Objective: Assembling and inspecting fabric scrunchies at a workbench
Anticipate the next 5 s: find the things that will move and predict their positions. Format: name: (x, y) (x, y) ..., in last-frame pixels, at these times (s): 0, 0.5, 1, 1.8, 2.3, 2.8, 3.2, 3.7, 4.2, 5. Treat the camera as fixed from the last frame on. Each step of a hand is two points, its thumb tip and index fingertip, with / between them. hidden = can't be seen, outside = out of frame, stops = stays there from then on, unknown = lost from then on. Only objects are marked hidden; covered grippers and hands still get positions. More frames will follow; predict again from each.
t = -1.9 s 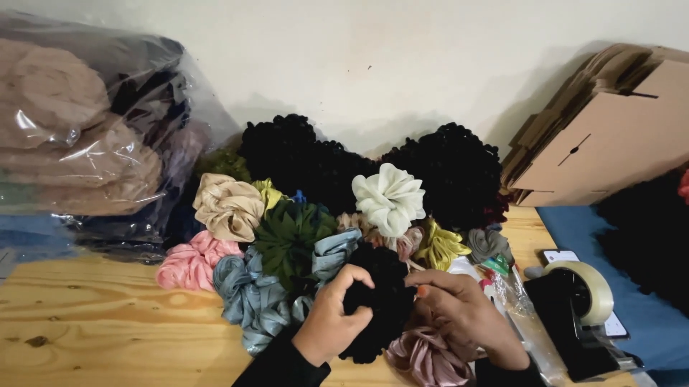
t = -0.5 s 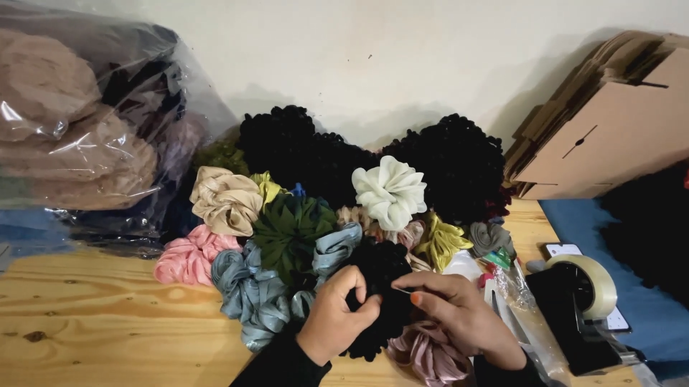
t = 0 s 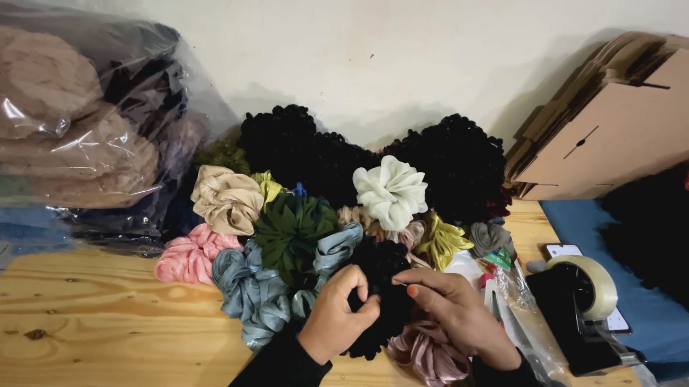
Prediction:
small metal thread snips: (407, 286) (408, 279) (410, 275) (409, 281) (401, 276) (397, 278) (392, 279) (395, 278) (399, 275) (395, 281)
left hand: (374, 298)/(355, 299) (368, 289)/(349, 290) (371, 287)/(351, 286) (368, 292)/(377, 272) (364, 292)/(368, 285) (370, 277)/(371, 281) (366, 278)/(361, 250) (369, 284)/(373, 266) (367, 284)/(362, 241) (363, 284)/(362, 258)
right hand: (411, 286)/(394, 281) (411, 278)/(396, 278) (411, 274)/(394, 275) (415, 278)/(394, 274) (405, 275)/(388, 271) (400, 276)/(383, 275) (395, 278)/(378, 260) (399, 278)/(384, 273) (403, 273)/(384, 268) (399, 281)/(382, 278)

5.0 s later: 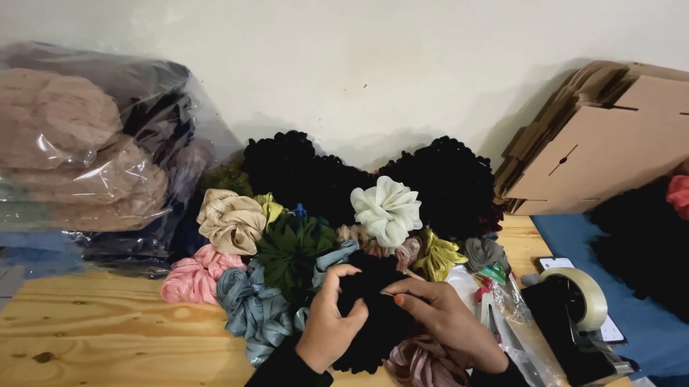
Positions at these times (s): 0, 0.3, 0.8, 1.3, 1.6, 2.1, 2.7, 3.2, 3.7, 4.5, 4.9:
small metal thread snips: (393, 296) (397, 294) (410, 292) (402, 291) (404, 285) (391, 297) (409, 293) (405, 294) (408, 285) (392, 318) (398, 305)
left hand: (362, 299)/(361, 274) (351, 297)/(348, 275) (355, 304)/(368, 300) (362, 307)/(372, 307) (362, 307)/(375, 303) (371, 303)/(359, 297) (366, 299)/(374, 267) (367, 310)/(375, 306) (364, 301)/(374, 299) (371, 298)/(359, 287) (363, 299)/(359, 284)
right hand: (396, 295)/(380, 294) (400, 294)/(385, 289) (413, 291)/(392, 282) (405, 290)/(388, 287) (407, 284)/(389, 278) (394, 297)/(380, 292) (412, 291)/(395, 275) (408, 293)/(390, 288) (413, 284)/(394, 276) (394, 317)/(374, 300) (402, 305)/(384, 300)

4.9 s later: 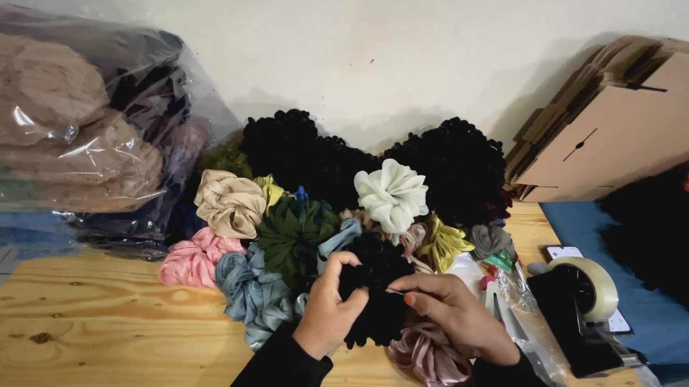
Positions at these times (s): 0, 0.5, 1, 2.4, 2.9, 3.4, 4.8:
left hand: (365, 286)/(361, 271) (364, 290)/(371, 281) (371, 287)/(353, 290) (365, 296)/(366, 282) (374, 281)/(345, 288) (369, 289)/(346, 288) (369, 283)/(348, 293)
right hand: (406, 293)/(388, 288) (408, 289)/(386, 281) (413, 284)/(392, 275) (414, 283)/(397, 282) (397, 305)/(381, 286) (405, 289)/(388, 286) (402, 290)/(384, 284)

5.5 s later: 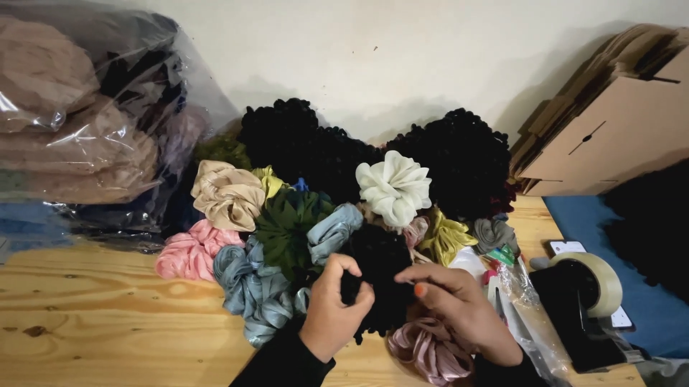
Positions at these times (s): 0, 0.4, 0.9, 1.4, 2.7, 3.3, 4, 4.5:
small metal thread snips: (412, 284) (398, 298) (406, 283) (411, 280) (403, 284) (403, 288) (403, 289) (407, 283)
left hand: (368, 285)/(355, 280) (365, 271)/(359, 237) (372, 292)/(370, 272) (370, 290)/(359, 286) (363, 280)/(354, 270) (365, 284)/(371, 266) (370, 281)/(364, 268) (364, 291)/(371, 286)
right hand: (415, 283)/(396, 277) (404, 298)/(388, 281) (410, 284)/(390, 275) (414, 277)/(397, 275) (406, 284)/(388, 279) (407, 290)/(390, 276) (408, 289)/(391, 283) (410, 284)/(392, 275)

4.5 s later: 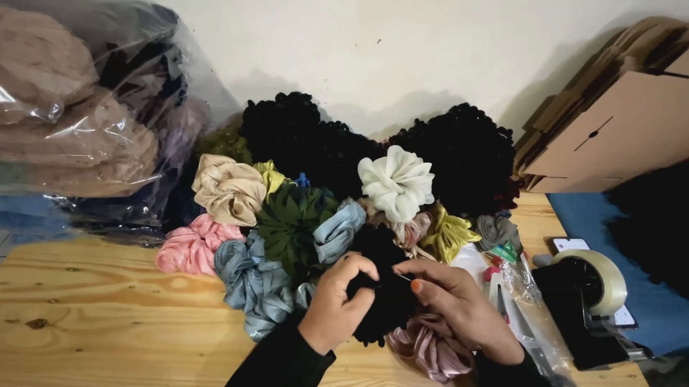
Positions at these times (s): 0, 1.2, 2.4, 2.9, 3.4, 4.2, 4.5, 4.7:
small metal thread snips: (409, 279) (406, 280) (417, 273) (395, 297) (401, 290) (409, 290) (413, 291) (409, 282)
left hand: (365, 286)/(372, 282) (374, 289)/(361, 291) (361, 300)/(371, 287) (369, 266)/(357, 265) (375, 284)/(360, 267) (378, 288)/(367, 233) (373, 293)/(374, 270) (377, 293)/(373, 272)
right hand: (412, 280)/(394, 271) (409, 281)/(390, 275) (421, 274)/(402, 264) (399, 298)/(380, 283) (404, 289)/(386, 284) (414, 289)/(393, 266) (417, 288)/(395, 280) (413, 282)/(393, 276)

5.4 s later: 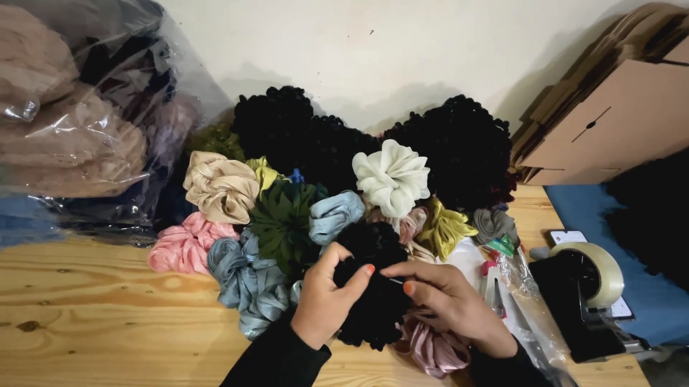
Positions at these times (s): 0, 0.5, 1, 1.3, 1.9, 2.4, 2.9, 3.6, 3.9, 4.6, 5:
black ruffled scrunchie: (370, 284) (374, 287) (370, 290) (369, 290) (372, 288) (372, 283) (374, 281) (375, 287) (375, 289) (383, 251) (381, 274)
small metal thread snips: (401, 283) (416, 268) (399, 288) (405, 280) (410, 274) (408, 269) (406, 271) (406, 274) (404, 278) (439, 263) (410, 262)
left hand: (370, 269)/(351, 269) (369, 281)/(355, 264) (370, 271)/(357, 241) (369, 276)/(356, 245) (368, 285)/(359, 250) (363, 282)/(354, 241) (367, 282)/(365, 236) (368, 270)/(360, 288) (369, 278)/(349, 283) (373, 260)/(375, 227) (371, 267)/(373, 244)
right hand: (405, 282)/(382, 272) (419, 268)/(400, 257) (405, 288)/(384, 276) (410, 280)/(388, 274) (413, 274)/(392, 268) (412, 271)/(393, 262) (412, 271)/(394, 269) (409, 276)/(391, 265) (407, 277)/(388, 275) (448, 265)/(419, 254) (414, 260)/(390, 256)

